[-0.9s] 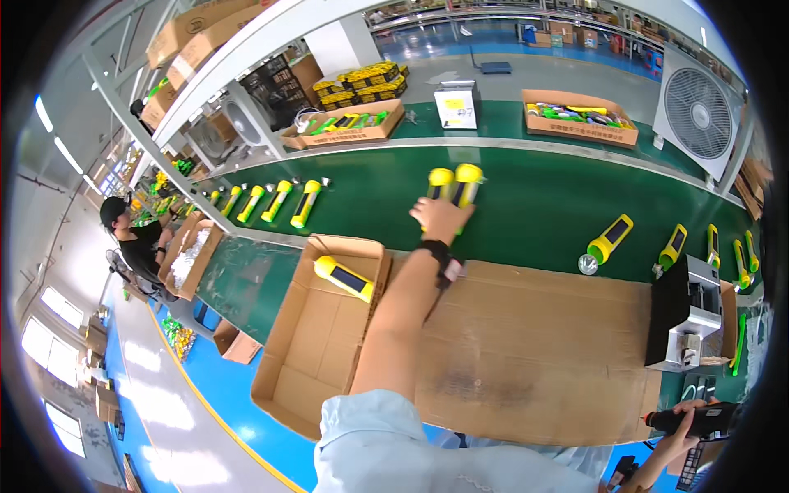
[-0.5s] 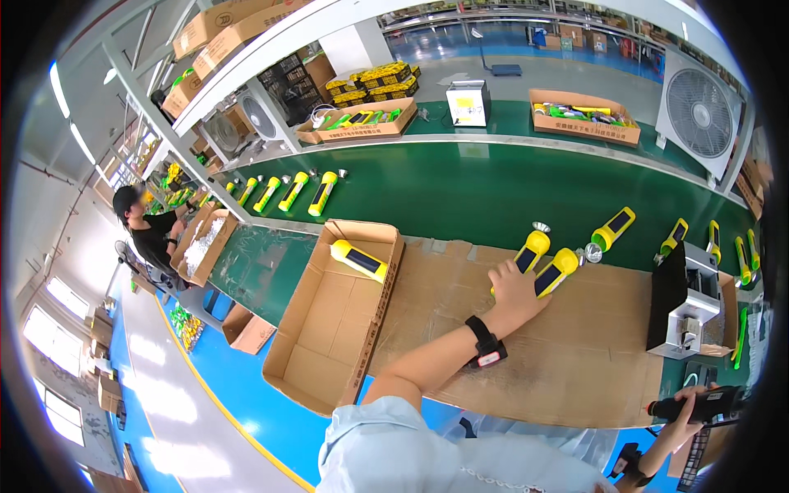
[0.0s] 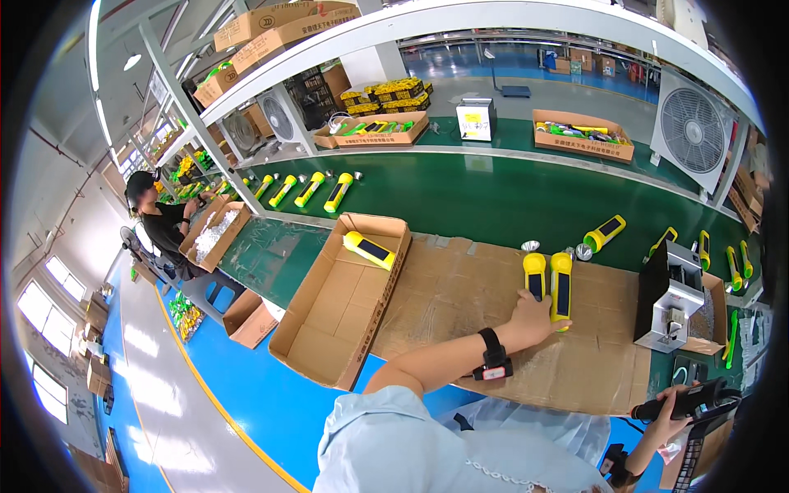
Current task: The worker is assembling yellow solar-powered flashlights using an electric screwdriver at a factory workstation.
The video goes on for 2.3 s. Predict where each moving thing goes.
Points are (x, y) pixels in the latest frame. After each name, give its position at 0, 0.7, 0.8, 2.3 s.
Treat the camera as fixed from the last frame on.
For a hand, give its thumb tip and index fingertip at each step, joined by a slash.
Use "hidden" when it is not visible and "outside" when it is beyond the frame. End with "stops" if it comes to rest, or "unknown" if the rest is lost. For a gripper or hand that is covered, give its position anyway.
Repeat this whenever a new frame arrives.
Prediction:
yellow and green solar flashlight: (535, 287) (570, 317) (576, 323) (574, 368)
yellow and green solar flashlight: (561, 291) (593, 295) (597, 297) (603, 297)
black electric screwdriver: (682, 402) (682, 405) (684, 405) (731, 307)
left hand: (565, 323)/(543, 301) (565, 340)/(580, 319) (572, 347)/(585, 325) (562, 376)/(576, 355)
right hand: (671, 391)/(693, 379) (671, 396)/(693, 383) (673, 395)/(695, 382) (717, 292)/(733, 288)

